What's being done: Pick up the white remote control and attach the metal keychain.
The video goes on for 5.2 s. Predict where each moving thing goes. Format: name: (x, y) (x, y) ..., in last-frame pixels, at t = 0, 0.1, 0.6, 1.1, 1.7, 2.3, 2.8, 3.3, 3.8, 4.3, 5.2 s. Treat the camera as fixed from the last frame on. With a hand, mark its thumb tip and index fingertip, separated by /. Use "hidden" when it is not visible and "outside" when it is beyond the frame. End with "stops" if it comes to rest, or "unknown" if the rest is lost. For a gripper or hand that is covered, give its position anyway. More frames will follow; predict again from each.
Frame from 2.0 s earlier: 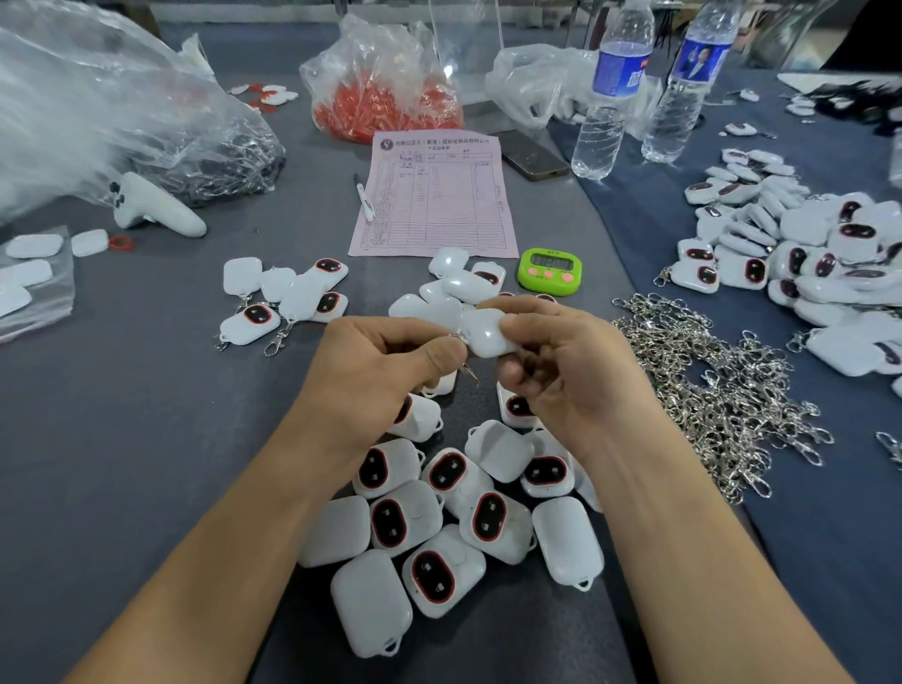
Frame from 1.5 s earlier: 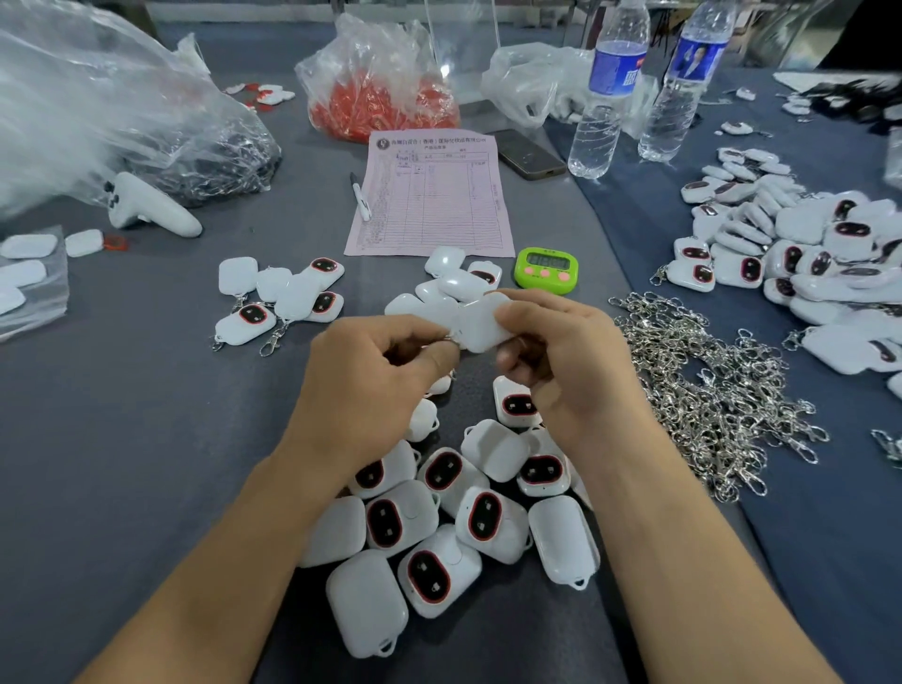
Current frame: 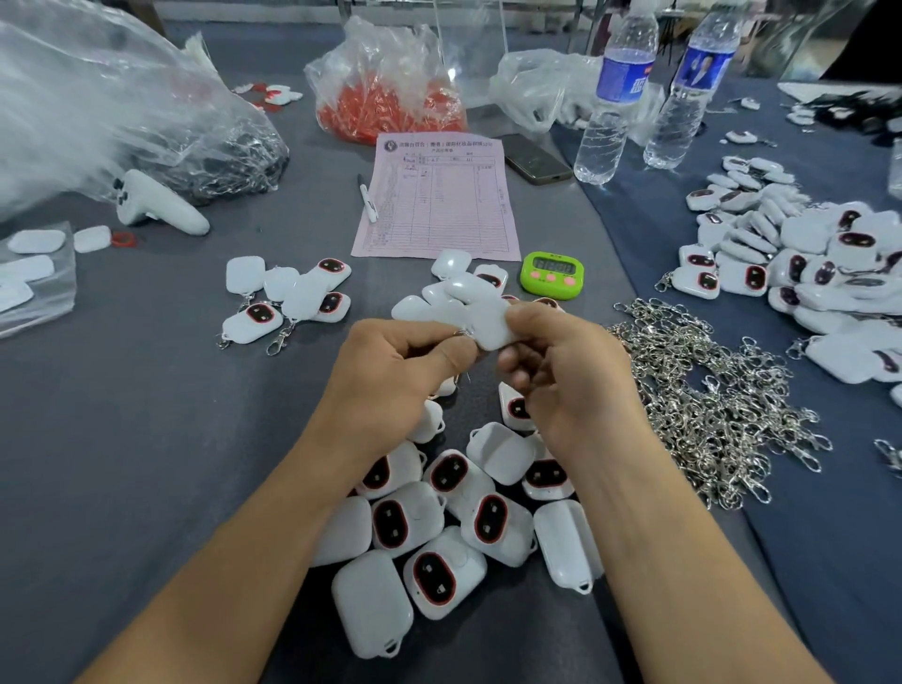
white remote control: (490, 323) (488, 326) (472, 323) (319, 309) (313, 339) stops
white remote control: (444, 386) (444, 386) (444, 386) (434, 384) (559, 334) (566, 330) (530, 336) (521, 338) (515, 339) (517, 342) (507, 351)
metal keychain clasp: (467, 338) (462, 340) (440, 334) (267, 317) (274, 342) stops
left hand: (471, 342)/(472, 354) (466, 347)/(458, 363) (432, 341)/(414, 377) (275, 311)/(281, 326) (464, 405)/(467, 388) (465, 379)/(476, 358) (459, 359)/(470, 353) (457, 357)/(461, 343) (458, 372)/(467, 364) (458, 351)/(471, 335) (451, 377)/(462, 369)
right hand: (502, 318)/(495, 313) (500, 318)/(491, 312) (490, 318)/(477, 309) (476, 403)/(404, 361) (559, 357)/(538, 336) (527, 336)/(521, 341) (470, 350)/(468, 345) (480, 348)/(468, 347) (473, 360)/(463, 356) (466, 360)/(469, 350) (462, 383)/(459, 377)

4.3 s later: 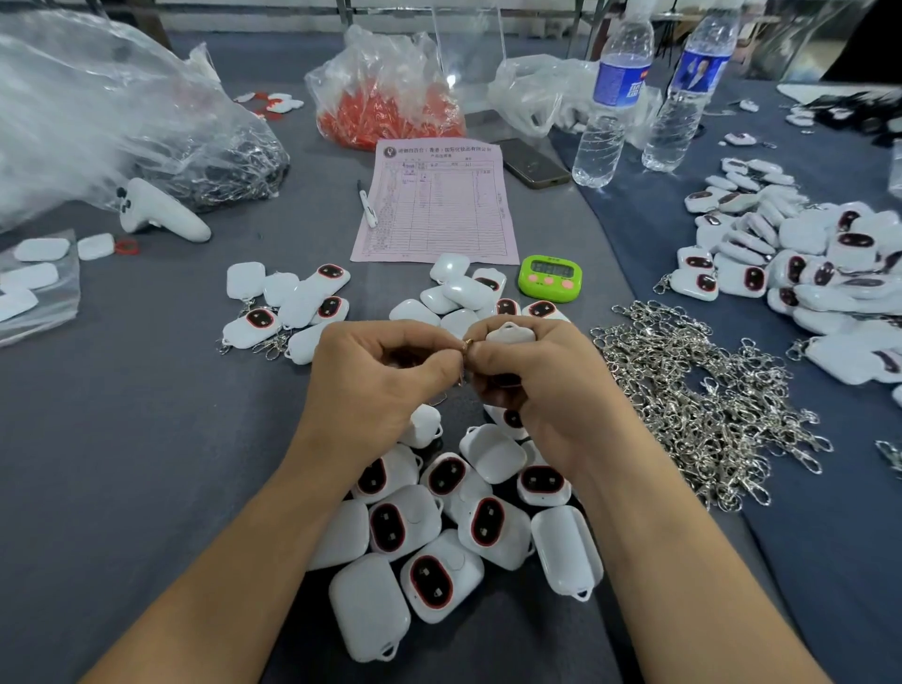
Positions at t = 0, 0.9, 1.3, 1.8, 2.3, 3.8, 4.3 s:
white remote control: (509, 346) (498, 354) (505, 336) (489, 376) (486, 381) (488, 354) (499, 334)
metal keychain clasp: (465, 357) (456, 379) (452, 398) (442, 394) (443, 396) hidden (468, 346)
left hand: (454, 355)/(467, 339) (448, 381)/(458, 373) (464, 403)/(462, 398) (465, 407)/(474, 393) (461, 401)/(457, 398) (457, 367)/(442, 386) (461, 338)/(476, 360)
right hand: (463, 364)/(465, 354) (459, 387)/(456, 381) (502, 351)/(485, 330) (482, 366)/(481, 350) (482, 371)/(480, 363) (488, 346)/(485, 340) (502, 323)/(493, 320)

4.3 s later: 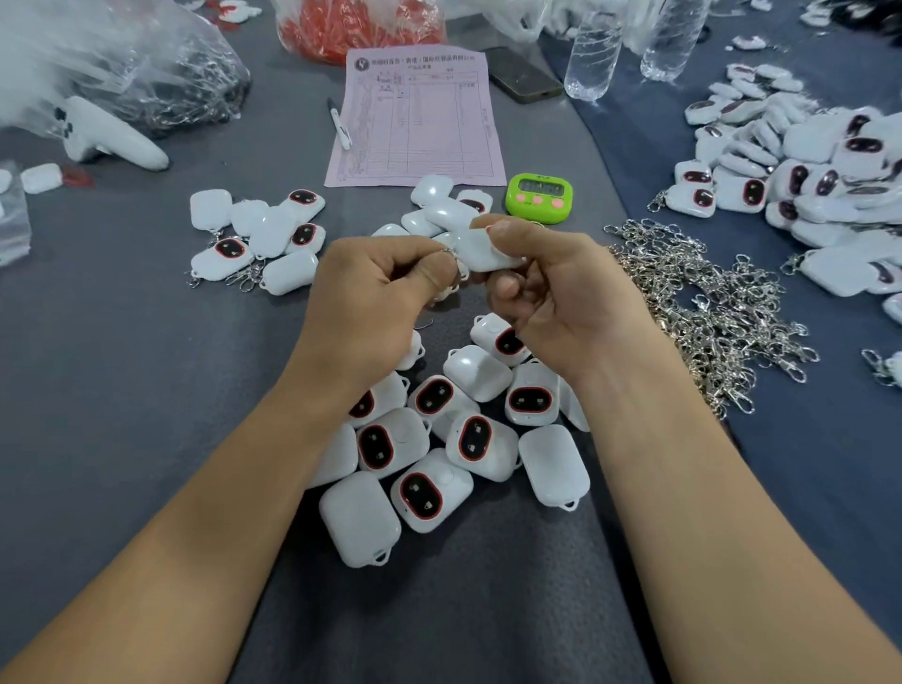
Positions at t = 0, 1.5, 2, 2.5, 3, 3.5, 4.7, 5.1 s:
white remote control: (483, 248) (461, 240) (424, 225) (307, 249) stops
white remote control: (499, 338) (499, 338) (499, 338) (497, 342) (516, 283) (550, 304) hidden (485, 256)
metal keychain clasp: (451, 264) (425, 235) (386, 226) (272, 258) hidden hidden hidden hidden
metal keychain clasp: hidden hidden hidden hidden hidden (541, 353) (443, 265) (456, 273)
left hand: (443, 255)/(460, 277) (423, 243)/(431, 227) (378, 215)/(391, 215) (241, 267)/(257, 270) (397, 285)/(414, 273) (413, 276)/(429, 274) (448, 281)/(455, 256) (454, 274)/(462, 269)
right hand: (487, 240)/(476, 235) (471, 231)/(456, 229) (496, 211)/(491, 217) (477, 310)/(508, 321) (526, 259)/(521, 253) (531, 337)/(533, 337) (445, 266)/(451, 271) (459, 254)/(463, 275)

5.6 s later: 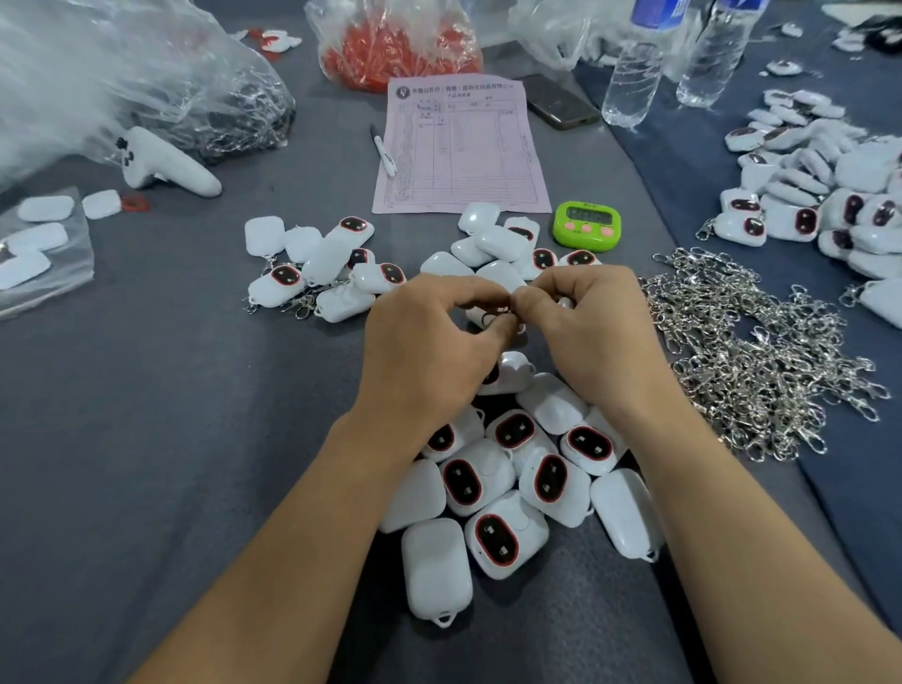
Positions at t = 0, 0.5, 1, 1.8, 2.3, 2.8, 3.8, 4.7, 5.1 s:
white remote control: (565, 302) (554, 318) (570, 316) (559, 327) (568, 321) (572, 319) (556, 327) (530, 335) (531, 340)
metal keychain clasp: (516, 316) (501, 321) (510, 313) (499, 341) (501, 338) (506, 336) (486, 321) (496, 352) (493, 349)
left hand: (515, 309)/(516, 290) (496, 312)/(504, 299) (499, 312)/(518, 304) (491, 319)/(506, 290) (502, 316)/(518, 306) (508, 319)/(516, 318) (464, 300)/(469, 301) (490, 352)/(503, 345) (488, 351)/(499, 342)
right hand: (516, 288)/(512, 314) (502, 324)/(496, 321) (517, 318)/(511, 314) (506, 327)/(510, 338) (510, 326)/(508, 327) (519, 320)/(510, 319) (513, 341)/(500, 302) (522, 325)/(530, 312) (524, 328)/(525, 324)

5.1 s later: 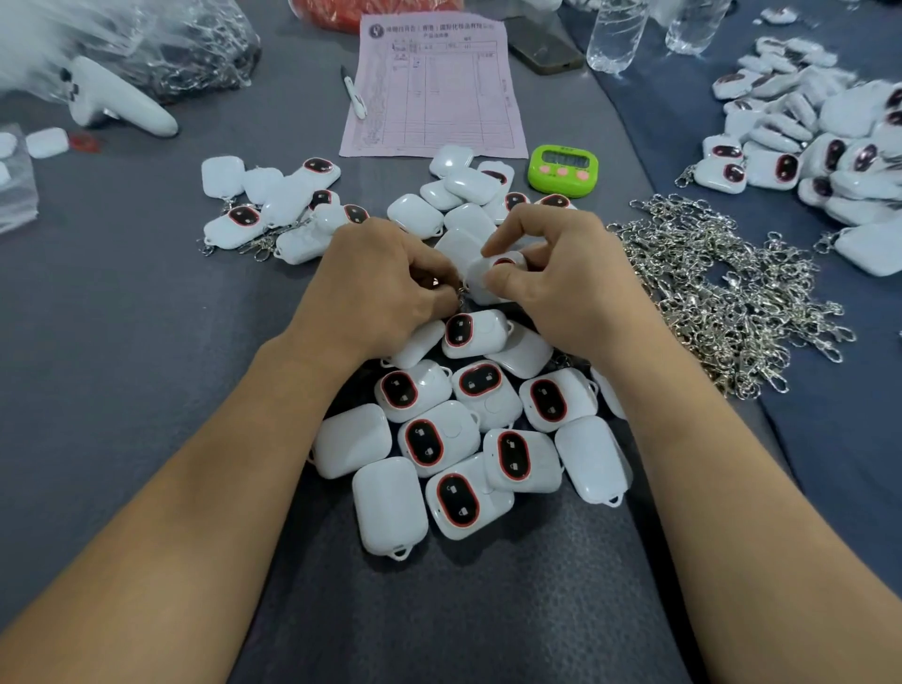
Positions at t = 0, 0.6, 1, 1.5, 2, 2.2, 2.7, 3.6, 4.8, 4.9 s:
white remote control: (495, 278) (491, 284) (500, 275) (515, 258) (508, 242) (512, 237) (507, 227) (512, 228) (332, 228) (341, 236)
metal keychain clasp: (458, 290) (460, 295) (463, 272) (478, 277) (484, 271) (489, 266) (481, 267) (476, 272) (271, 209) (271, 215)
left hand: (452, 292)/(464, 283) (452, 295)/(464, 289) (463, 277)/(468, 255) (482, 269)/(471, 254) (472, 259)/(474, 244) (470, 242)/(475, 241) (472, 249)/(485, 237) (472, 253)/(485, 259) (274, 207)/(280, 174) (286, 209)/(301, 182)
right hand: (489, 269)/(490, 263) (489, 269)/(486, 269) (503, 263)/(492, 256) (516, 250)/(500, 245) (510, 228)/(495, 226) (512, 224)/(499, 218) (510, 221)/(494, 215) (513, 215)/(491, 205) (479, 279)/(444, 254) (466, 270)/(461, 263)

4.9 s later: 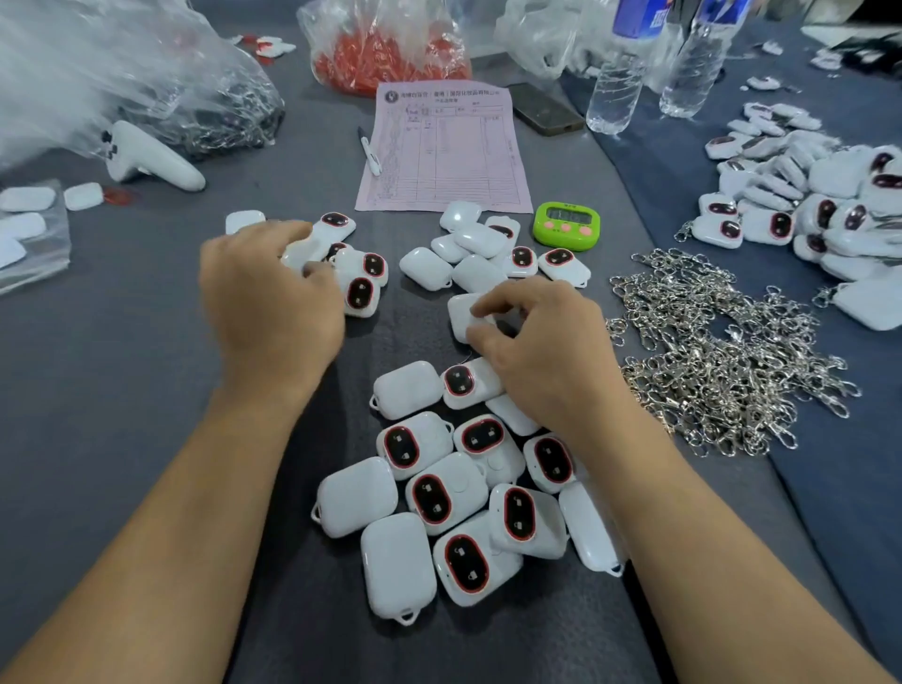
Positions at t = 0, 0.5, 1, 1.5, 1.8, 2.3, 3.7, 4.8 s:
white remote control: (358, 293) (341, 308) (322, 323) stops
white remote control: (468, 317) (464, 334) (588, 285) (593, 327) (578, 290) (528, 339) (546, 308) (545, 310)
metal keychain clasp: (292, 271) (294, 301) (295, 332) stops
metal keychain clasp: hidden hidden hidden (569, 336) (542, 325) (490, 303) (488, 339) (486, 334)
left hand: (306, 264)/(320, 238) (349, 280)/(375, 271) (457, 331)/(483, 328) (450, 317)/(472, 302) (450, 295)/(472, 289) (479, 314)/(486, 299) (488, 314)/(491, 308) (479, 334)/(492, 324)
right hand: (475, 322)/(470, 315) (459, 352)/(461, 302) (572, 290)/(581, 274) (571, 331)/(581, 332) (535, 291)/(542, 304) (500, 294)/(507, 311) (499, 319)/(499, 318) (495, 314)/(485, 310)

